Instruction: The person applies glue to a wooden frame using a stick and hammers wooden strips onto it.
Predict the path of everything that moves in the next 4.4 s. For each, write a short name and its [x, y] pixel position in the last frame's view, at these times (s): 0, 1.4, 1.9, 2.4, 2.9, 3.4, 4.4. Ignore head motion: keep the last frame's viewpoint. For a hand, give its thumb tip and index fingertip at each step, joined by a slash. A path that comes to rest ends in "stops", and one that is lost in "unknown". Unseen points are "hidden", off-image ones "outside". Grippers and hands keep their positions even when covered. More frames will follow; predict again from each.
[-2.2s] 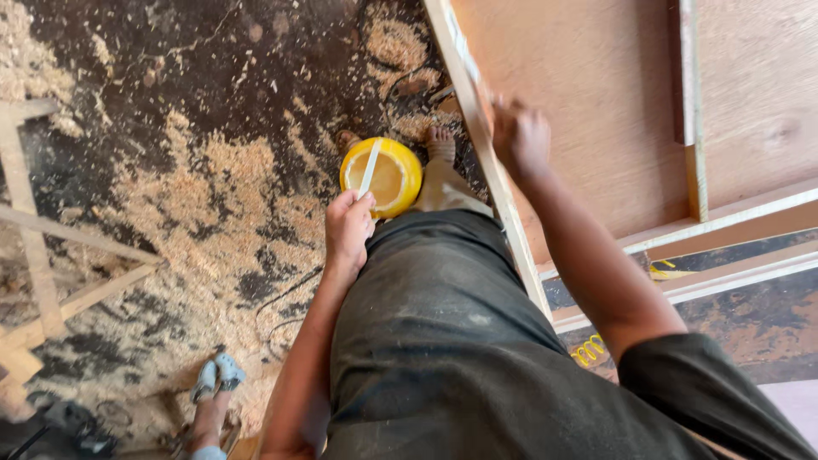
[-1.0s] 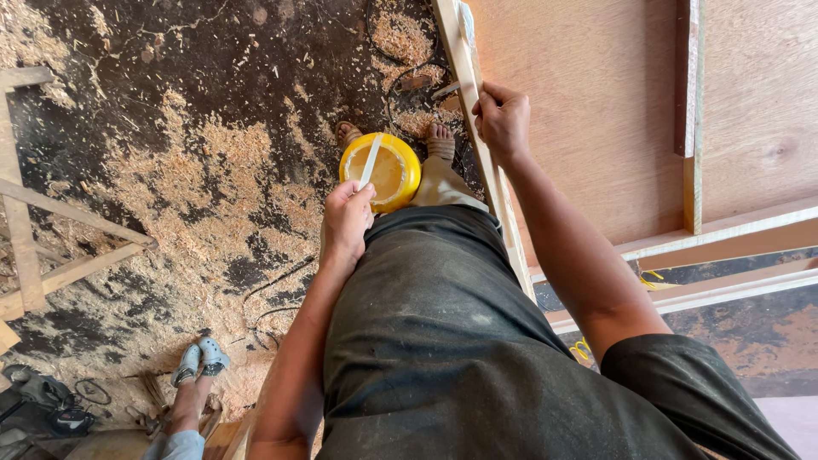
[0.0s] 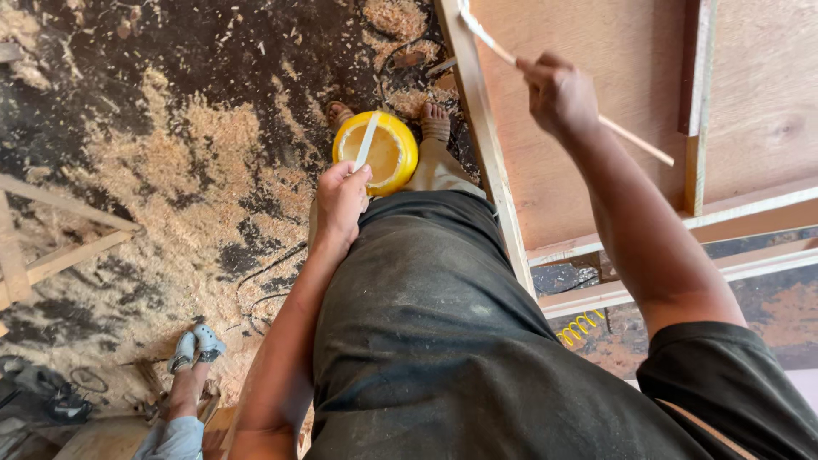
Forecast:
yellow glue pot with white handle: [374, 152] [392, 161] [410, 160] [413, 157] [413, 170] [423, 213] [463, 218]
long thin wooden glue stick: [562, 92] [494, 164] [537, 252] [533, 271] [533, 304] [553, 303] [575, 307]
left hand: [367, 168]/[368, 178] [380, 178]/[376, 188] [391, 173]/[389, 184] [398, 171]/[396, 180] [407, 184]/[402, 192] [420, 213]/[421, 227] [449, 230]/[447, 243]
right hand: [530, 67]/[518, 65] [484, 173]/[496, 143] [535, 240]/[527, 228] [534, 255]/[528, 237] [527, 275]/[522, 252] [498, 267]/[494, 266] [553, 291]/[553, 287]

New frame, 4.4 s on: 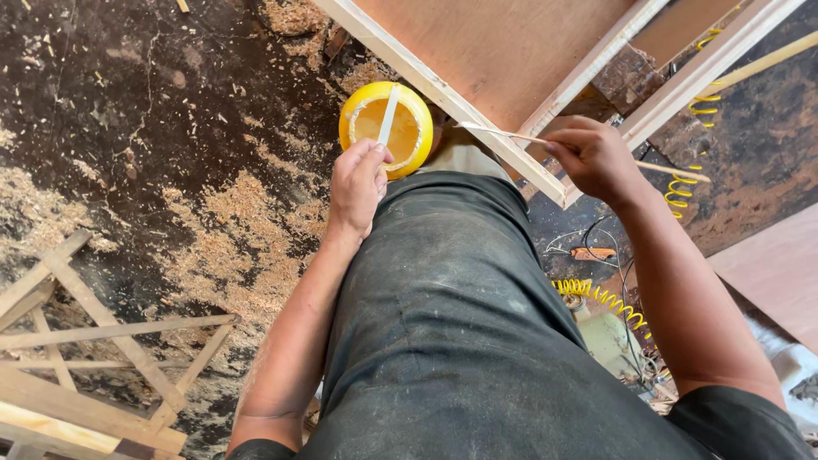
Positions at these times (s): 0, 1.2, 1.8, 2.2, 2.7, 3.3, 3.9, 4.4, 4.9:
yellow glue pot with white handle: [386, 128] [383, 126] [369, 114] [322, 102] [203, 30] outside outside outside outside
long thin wooden glue stick: [582, 151] [576, 183] outside outside outside [565, 42] [583, 49] outside outside
left hand: [380, 148]/[389, 163] [379, 147]/[385, 160] [341, 145]/[354, 154] [256, 147]/[276, 149] [158, 80]/[171, 76] [105, 1]/[115, 7] outside outside/[167, 1] outside/[168, 7]
right hand: [546, 149]/[547, 145] [535, 154]/[544, 163] outside outside outside [592, 13]/[573, 17] [601, 19]/[600, 15] outside [236, 6]/[254, 18]

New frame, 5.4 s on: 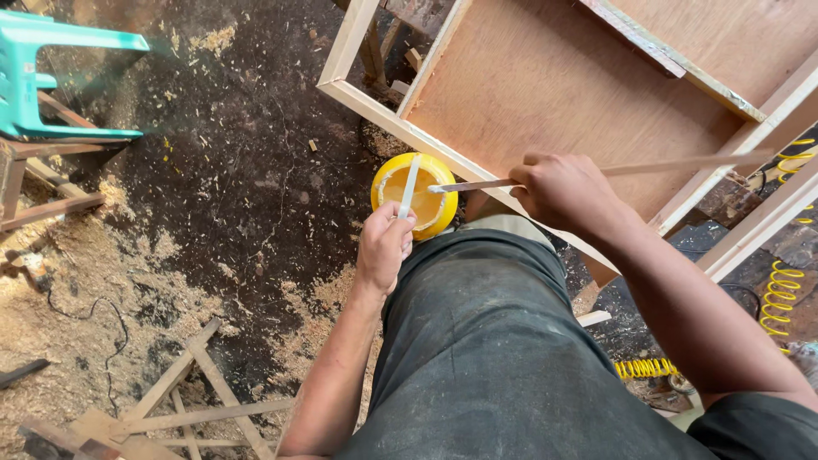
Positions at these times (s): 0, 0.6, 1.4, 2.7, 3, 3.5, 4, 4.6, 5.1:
yellow glue pot with white handle: [414, 194] [428, 193] [440, 196] [432, 198] [421, 193] [369, 180] [213, 138] [212, 131] [227, 99]
long thin wooden glue stick: [588, 172] [612, 145] [578, 146] [540, 77] [541, 101] [531, 72] [510, 152] [519, 135] [530, 107]
left hand: [410, 218]/[413, 221] [399, 220]/[407, 221] [399, 220]/[408, 221] [390, 227]/[399, 226] [384, 225]/[393, 225] [321, 218]/[329, 215] [221, 179]/[222, 178] [184, 157]/[188, 152] [179, 128]/[189, 123]
right hand: [520, 188]/[520, 187] [613, 125]/[600, 131] [583, 122]/[571, 127] [539, 49]/[533, 58] [539, 55]/[532, 68] [537, 27]/[530, 40] [500, 124]/[496, 132] [498, 120]/[500, 123] [503, 86]/[503, 87]

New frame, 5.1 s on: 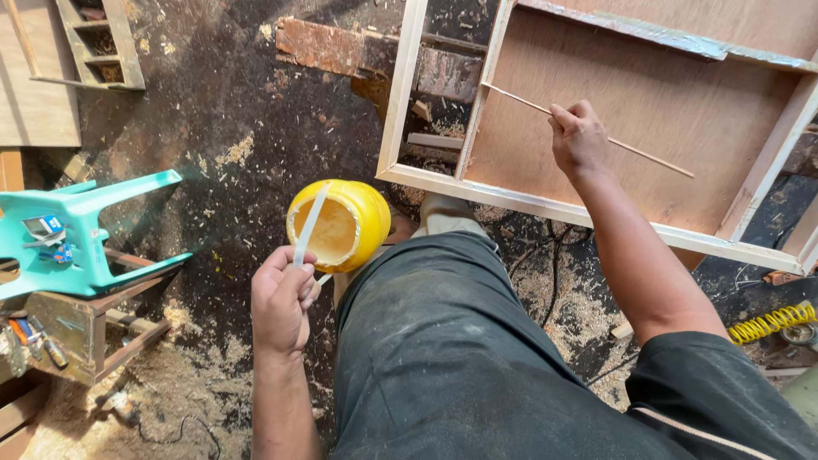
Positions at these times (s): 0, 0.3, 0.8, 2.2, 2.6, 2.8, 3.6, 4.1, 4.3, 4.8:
yellow glue pot with white handle: [337, 225] [340, 218] [344, 216] [182, 146] [175, 80] [150, 14] outside outside outside outside
long thin wooden glue stick: [588, 129] [586, 140] [589, 130] [396, 165] [510, 137] [513, 101] [471, 113] outside outside outside
left hand: [307, 265]/[311, 258] [305, 260]/[309, 252] [306, 257]/[312, 248] [188, 184]/[196, 182] [104, 79]/[126, 83] [41, 12]/[73, 19] outside outside outside outside
right hand: [554, 119]/[553, 119] [556, 126]/[554, 123] [549, 125]/[545, 127] [371, 160]/[376, 162] [507, 113]/[498, 127] [516, 73]/[509, 82] [484, 91]/[477, 93] outside outside outside

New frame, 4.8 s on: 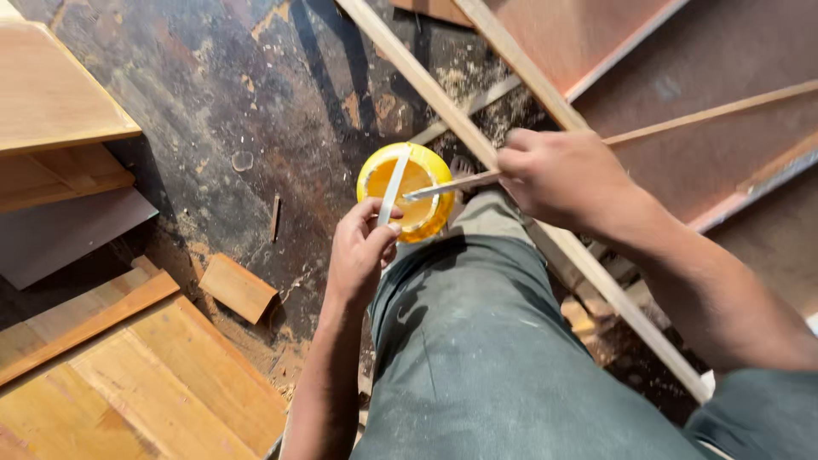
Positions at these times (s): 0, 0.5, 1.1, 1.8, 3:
yellow glue pot with white handle: [405, 192] [423, 140] [407, 103] [409, 100] [412, 94]
long thin wooden glue stick: [607, 142] [672, 153] [653, 160] [683, 136] [541, 80]
left hand: [393, 226]/[396, 215] [404, 173]/[407, 166] [385, 145]/[388, 137] [383, 139]/[385, 133] [410, 129]/[414, 124]
right hand: [507, 177]/[512, 172] [643, 131]/[643, 130] [636, 130]/[636, 132] [656, 98]/[657, 88] [459, 105]/[464, 109]

